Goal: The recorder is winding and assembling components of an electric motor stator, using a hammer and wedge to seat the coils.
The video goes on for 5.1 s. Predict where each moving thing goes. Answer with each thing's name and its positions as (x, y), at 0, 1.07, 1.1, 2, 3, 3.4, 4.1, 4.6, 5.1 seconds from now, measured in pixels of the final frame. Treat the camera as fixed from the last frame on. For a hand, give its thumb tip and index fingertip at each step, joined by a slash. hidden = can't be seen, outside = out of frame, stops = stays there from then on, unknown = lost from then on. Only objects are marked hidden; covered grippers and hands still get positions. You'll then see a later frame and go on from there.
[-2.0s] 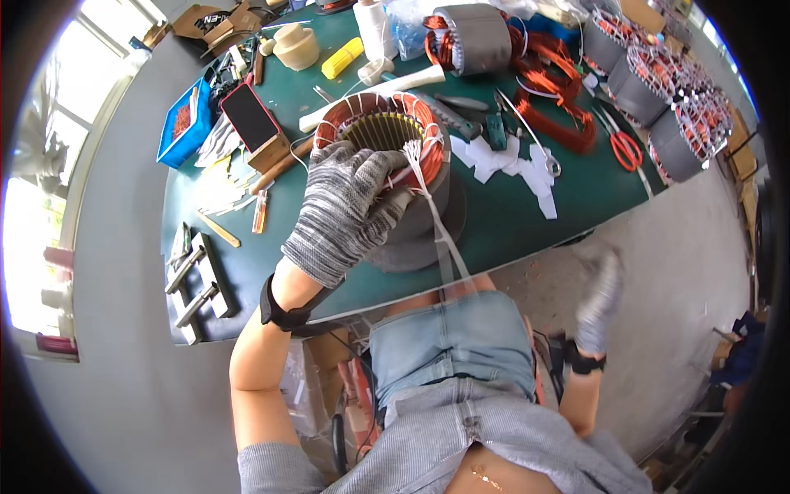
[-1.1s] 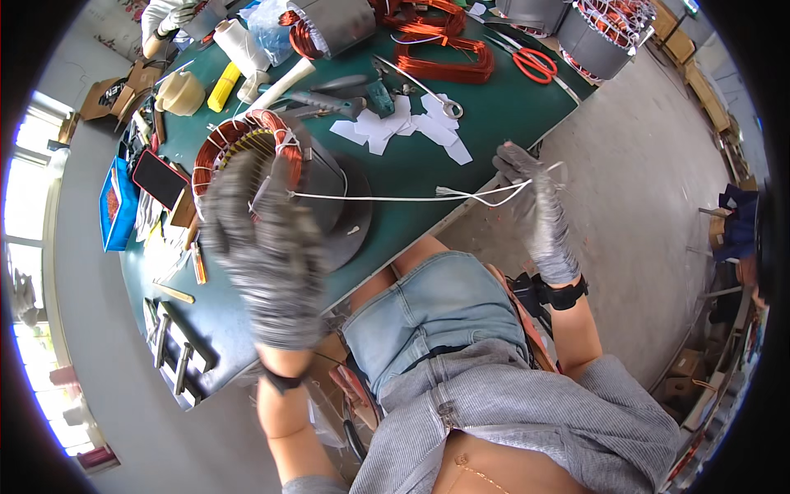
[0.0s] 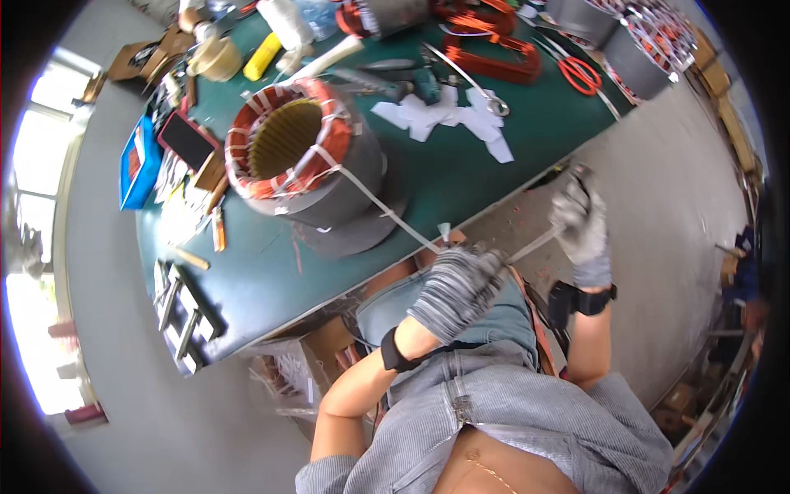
copper-wound motor stator: (294, 148) (282, 139) (283, 135) (294, 141) (284, 130) (299, 131) (283, 130) (294, 131) (288, 134)
white binding cord: (413, 232) (386, 248) (379, 227) (388, 167) (286, 166) (442, 212) (458, 233) (369, 235) (391, 156)
left hand: (493, 274)/(501, 251) (337, 171)/(320, 133) (337, 170)/(321, 136) (320, 168)/(310, 148) (324, 164)/(241, 115) (320, 176)/(313, 147) (332, 184)/(310, 145) (301, 180)/(292, 161) (314, 178)/(301, 158)
right hand: (588, 179)/(569, 168) (309, 156)/(291, 172) (331, 153)/(323, 169) (437, 131)/(405, 109) (316, 171)/(304, 144) (534, 238)/(530, 226) (332, 174)/(308, 187) (344, 172)/(330, 183) (424, 121)/(407, 92)

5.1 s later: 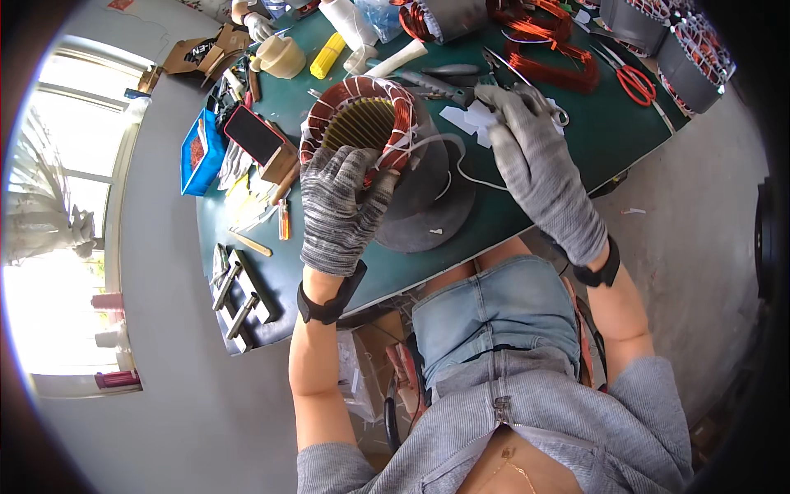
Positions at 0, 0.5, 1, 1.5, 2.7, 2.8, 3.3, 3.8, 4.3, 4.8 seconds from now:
white binding cord: (462, 161) (407, 131) (359, 134) (474, 217) (468, 195) (482, 236) (516, 156) (473, 171) (471, 175) (451, 193)
left hand: (387, 177)/(375, 156) (393, 174)/(383, 146) (387, 158)/(301, 121) (401, 175)/(387, 153) (400, 155)/(383, 143) (403, 158)/(388, 143) (405, 179)/(388, 151) (403, 176)/(386, 155) stops
right hand: (493, 129)/(477, 100) (414, 170)/(391, 130) (356, 143)/(337, 118) (506, 235)/(500, 218) (443, 100)/(445, 121) (472, 138)/(470, 164) (502, 106)/(487, 109) (459, 139)/(460, 130) (442, 133)/(447, 119) (408, 167)/(382, 154)

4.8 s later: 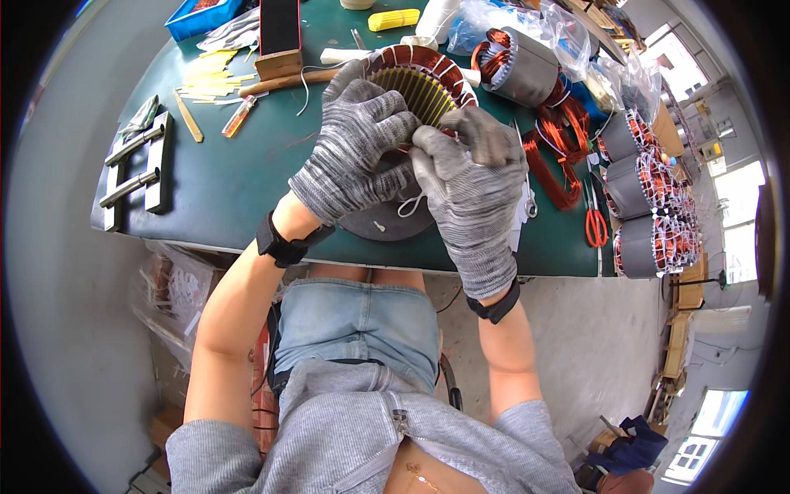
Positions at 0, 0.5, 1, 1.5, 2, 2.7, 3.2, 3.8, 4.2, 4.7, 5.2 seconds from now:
white binding cord: (411, 204) (440, 211) (444, 181) (477, 203) (431, 205) (431, 205) (431, 205) (431, 211) (413, 192) stops
orange lighter: (238, 117) (238, 117) (238, 117) (238, 117) (238, 117) (239, 115) (310, 215) (481, 216) (436, 175) (446, 170) (444, 172)
left hand: (411, 160)/(416, 130) (410, 161)/(416, 131) (409, 160)/(412, 132) (407, 162)/(411, 137) (395, 153)/(406, 127) (239, 115)/(223, 101) (285, 238)/(291, 215) (441, 165)/(450, 158) (474, 156)/(478, 149) (475, 167)/(475, 159) (475, 165)/(472, 157)
right hand: (426, 159)/(423, 132) (472, 236)/(471, 208) (475, 207)/(501, 151) (580, 291)/(581, 279) (550, 302)/(559, 292) (568, 282)/(576, 273) (372, 285)/(373, 246) (478, 222)/(468, 216) (421, 180)/(447, 147) (430, 183)/(445, 153) (428, 185)/(443, 154)

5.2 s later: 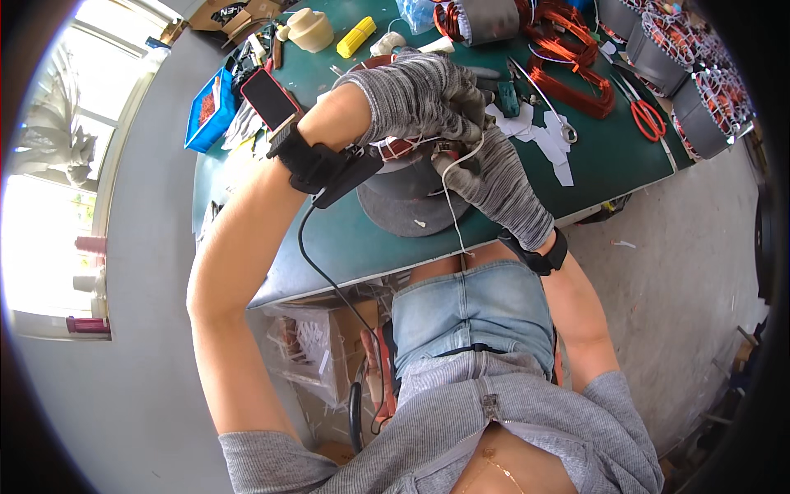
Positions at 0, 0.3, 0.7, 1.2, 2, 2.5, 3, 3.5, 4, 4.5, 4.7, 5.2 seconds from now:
white binding cord: (444, 177) (446, 177) (490, 170) (493, 168) (500, 166) (257, 333) hidden hidden hidden hidden hidden hidden
orange lighter: (447, 149) (447, 149) (450, 148) (453, 147) (448, 147) (443, 150) (465, 128) (478, 113) (470, 141) (522, 200) (538, 227) (542, 247)
left hand: (466, 129)/(464, 122) (463, 135)/(465, 129) (469, 140)/(483, 132) (477, 139)/(485, 135) (469, 129)/(486, 118) (182, 359)/(183, 359) (283, 259)/(274, 239) (334, 257)/(332, 244) (343, 248)/(344, 237) (345, 262)/(344, 236) (353, 285)/(355, 253) (361, 293)/(364, 266)
right hand: (437, 169)/(440, 133) (434, 172)/(437, 130) (445, 154)/(438, 120) (442, 160)/(445, 119) (438, 164)/(438, 129) (433, 162)/(443, 138) (446, 139)/(461, 115) (472, 118)/(491, 108) (451, 149)/(481, 128) (516, 186)/(526, 169) (537, 210)/(541, 203) (538, 233)/(539, 220)

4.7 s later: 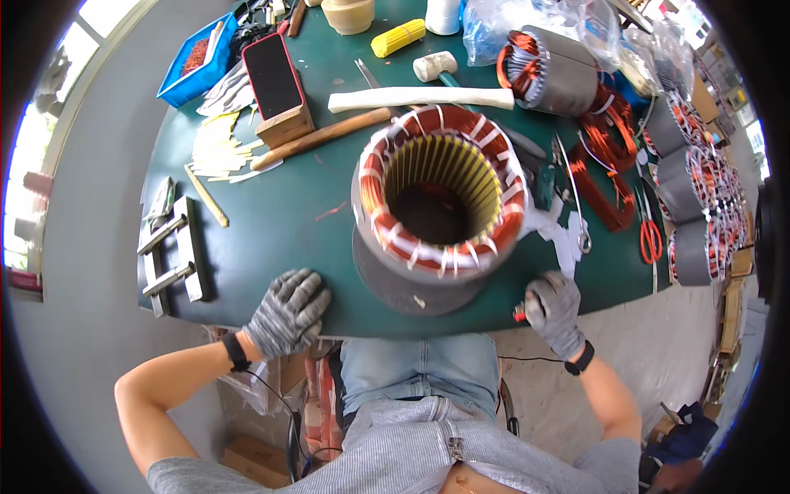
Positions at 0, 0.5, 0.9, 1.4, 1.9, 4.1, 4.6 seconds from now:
copper-wound motor stator: (439, 193) (439, 193) (439, 193) (440, 200) (450, 182) (449, 247) (435, 250)
orange lighter: (522, 312) (519, 322) (552, 217) (564, 162) (556, 180) stops
white-headed mallet with teal handle: (436, 67) (436, 67) (436, 67) (436, 67) (456, 46) (424, 101) (460, 64)
long white plastic wedge: (421, 98) (421, 98) (421, 98) (421, 98) (416, 46) (392, 42) (392, 42)
left hand: (316, 323)/(326, 291) (323, 332)/(331, 304) (345, 241)/(347, 221) (374, 238)/(352, 171) (387, 215)/(381, 155) (403, 251)/(402, 232) (396, 281)/(406, 276)
right hand: (527, 296)/(533, 291) (517, 313)/(521, 301) (559, 226)/(549, 231) (523, 212)/(527, 190) (533, 62)/(525, 80) (691, 180)/(662, 151) (667, 55)/(635, 35)

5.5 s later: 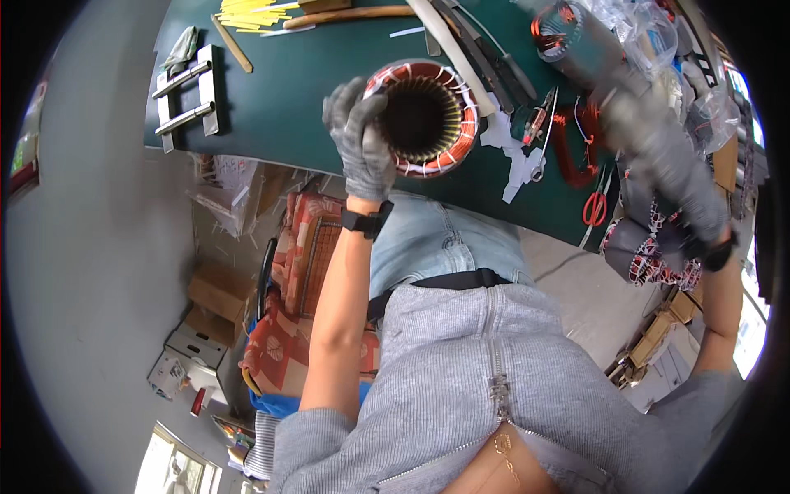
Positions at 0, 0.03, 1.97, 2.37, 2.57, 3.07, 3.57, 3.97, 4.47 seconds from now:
copper-wound motor stator: (420, 119) (429, 112) (425, 121) (424, 120) (441, 114) (428, 113) (441, 114) stops
white-headed mallet with teal handle: (562, 25) (562, 24) hidden (619, 10) (453, 112) outside (453, 122) (509, 38) (451, 115)
left hand: (378, 117)/(384, 100) (383, 119)/(391, 103) (398, 121)/(405, 125) (389, 119)/(393, 119) (399, 107)/(404, 107) (406, 124)/(407, 121) (404, 121)/(405, 124) (403, 108)/(405, 103) (399, 121)/(407, 122)
right hand: (617, 133)/(599, 118) (649, 99)/(631, 78) (702, 89)/(691, 49) (638, 121)/(629, 95) (570, 204)/(579, 180) (621, 159)/(624, 140) (572, 205)/(576, 184) (574, 199)/(581, 155) (606, 163)/(607, 131)

